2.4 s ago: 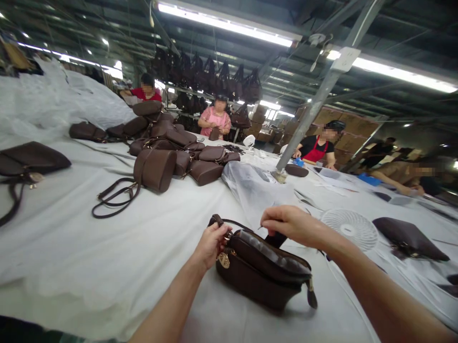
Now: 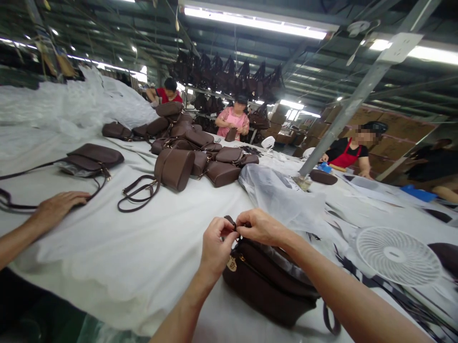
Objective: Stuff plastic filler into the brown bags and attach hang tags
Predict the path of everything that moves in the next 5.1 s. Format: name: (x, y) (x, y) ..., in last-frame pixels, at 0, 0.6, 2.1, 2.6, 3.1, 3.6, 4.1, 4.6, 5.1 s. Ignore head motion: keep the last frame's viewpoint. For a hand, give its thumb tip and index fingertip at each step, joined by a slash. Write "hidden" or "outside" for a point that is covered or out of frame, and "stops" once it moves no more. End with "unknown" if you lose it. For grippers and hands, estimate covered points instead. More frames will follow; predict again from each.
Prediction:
brown handbag with gold charm: (268, 284) (270, 277) (267, 276) (251, 278) (246, 276) (246, 276) (261, 272) (264, 272) (285, 288)
black hang tag with string: hidden hidden (251, 217) (216, 224) (221, 220) (214, 233) (173, 230) (206, 268) (214, 275)
left hand: (236, 233)/(236, 234) (232, 230)/(225, 234) (229, 231)/(230, 219) (214, 230)/(224, 225) (207, 230)/(219, 222) (209, 227)/(215, 222) (171, 228)/(174, 227) (233, 211)/(233, 222) (267, 231)/(269, 242)
right hand: (239, 230)/(240, 238) (241, 225)/(241, 233) (258, 215)/(259, 207) (216, 213)/(219, 216) (222, 209)/(221, 215) (217, 227)/(211, 228) (243, 246)/(235, 218) (255, 263)/(243, 234) (270, 216)/(257, 197)

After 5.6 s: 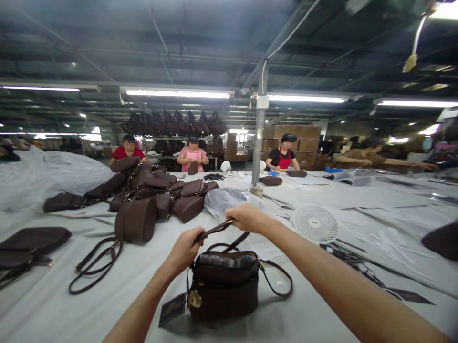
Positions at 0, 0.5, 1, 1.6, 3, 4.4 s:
brown handbag with gold charm: (224, 284) (223, 285) (226, 280) (210, 282) (217, 287) (237, 266)
black hang tag with string: (172, 309) (176, 305) (176, 295) (165, 300) (168, 309) (197, 281)
left hand: (203, 241)/(206, 244) (198, 240)/(199, 241) (187, 199)/(190, 207) (200, 197)/(205, 207) (233, 230)/(229, 227) (209, 227)/(207, 232)
right hand: (230, 223)/(229, 223) (273, 209)/(272, 212) (264, 219)/(261, 224) (232, 225)/(231, 232) (227, 215)/(230, 215) (276, 257)/(277, 259)

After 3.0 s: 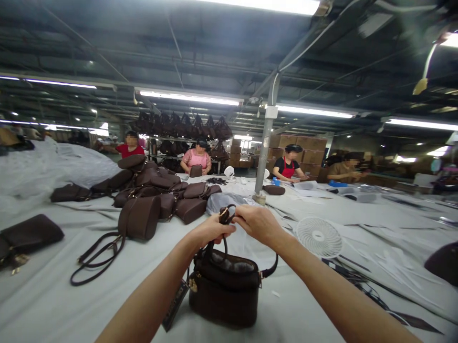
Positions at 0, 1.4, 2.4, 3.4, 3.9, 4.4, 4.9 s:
brown handbag with gold charm: (224, 288) (234, 276) (233, 295) (228, 289) (229, 295) stops
black hang tag with string: (175, 305) (201, 282) (189, 304) hidden hidden hidden hidden
white plastic strap tie: hidden hidden (262, 263) (239, 273) (247, 272) (241, 250) (239, 236)
left hand: (239, 234)/(235, 230) (215, 229)/(212, 234) (235, 240)/(230, 244) (229, 234)/(233, 234) (231, 244)/(233, 242) (230, 242)/(232, 242) (235, 253)/(238, 250)
right hand: (234, 218)/(237, 219) (278, 266)/(278, 269) (257, 264)/(264, 280) (228, 227)/(232, 247) (239, 222)/(230, 229) (235, 256)/(233, 247) (239, 238)/(238, 239)

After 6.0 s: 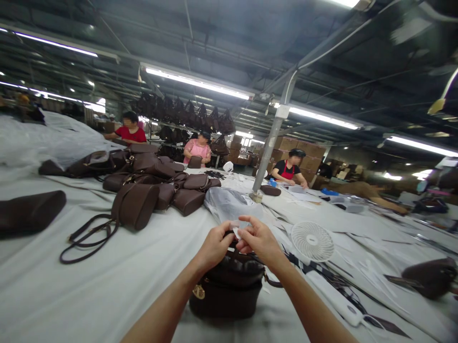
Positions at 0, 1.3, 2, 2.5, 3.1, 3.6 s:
brown handbag with gold charm: (226, 288) (227, 281) (229, 284) (233, 277) (240, 271) (240, 270)
black hang tag with string: hidden hidden hidden (181, 292) (194, 277) (193, 277)
white plastic strap tie: (237, 232) (235, 233) (237, 224) (238, 216) (246, 225) (245, 225)
left hand: (234, 236)/(242, 232) (231, 234)/(237, 219) (242, 238)/(237, 244) (236, 231)/(237, 230) (244, 287)/(239, 293) (239, 280)/(237, 287)
right hand: (237, 230)/(238, 220) (234, 220)/(233, 223) (227, 202)/(227, 202) (240, 237)/(242, 239) (243, 240)/(245, 248) (245, 242)/(247, 249)

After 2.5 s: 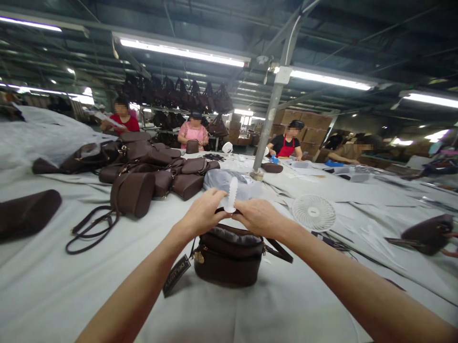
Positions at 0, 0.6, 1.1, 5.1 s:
brown handbag with gold charm: (228, 255) (235, 249) (236, 248) (242, 263)
black hang tag with string: (176, 274) (188, 259) (188, 259) hidden
white plastic strap tie: (232, 196) (240, 205) (240, 205) hidden
left hand: (229, 212)/(231, 211) (239, 264)/(236, 269) (236, 257)/(235, 263) (244, 274)/(248, 282)
right hand: (235, 217)/(237, 218) (238, 220)/(240, 227) (240, 222)/(242, 228) (217, 243)/(216, 241)

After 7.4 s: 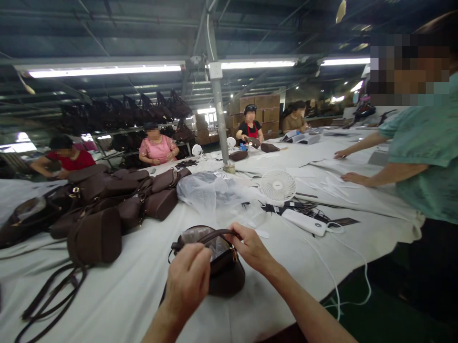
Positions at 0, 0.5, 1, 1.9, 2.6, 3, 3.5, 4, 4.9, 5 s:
brown handbag with gold charm: (212, 264) (213, 262) (210, 263) (201, 274) (223, 293) (248, 279) (225, 286) (225, 289) (268, 271) (267, 267)
black hang tag with string: hidden (170, 286) (168, 295) (157, 306) (158, 309) (187, 315) (185, 314) (183, 313) hidden hidden
left hand: (208, 257)/(216, 252) (218, 253)/(228, 240) (222, 256)/(232, 246) (233, 259)/(234, 258) (198, 254)/(205, 257) (224, 262)/(231, 268) (211, 284)/(217, 264) (208, 279)/(219, 269) (282, 315)/(284, 311) (281, 314)/(285, 309)
right hand: (227, 235)/(230, 242) (239, 262)/(230, 235) (228, 258)/(225, 251) (228, 271)/(226, 255) (247, 277)/(254, 275) (279, 257)/(277, 245) (234, 269)/(228, 260) (241, 262)/(237, 262) (285, 280)/(272, 256) (284, 278)/(274, 262)

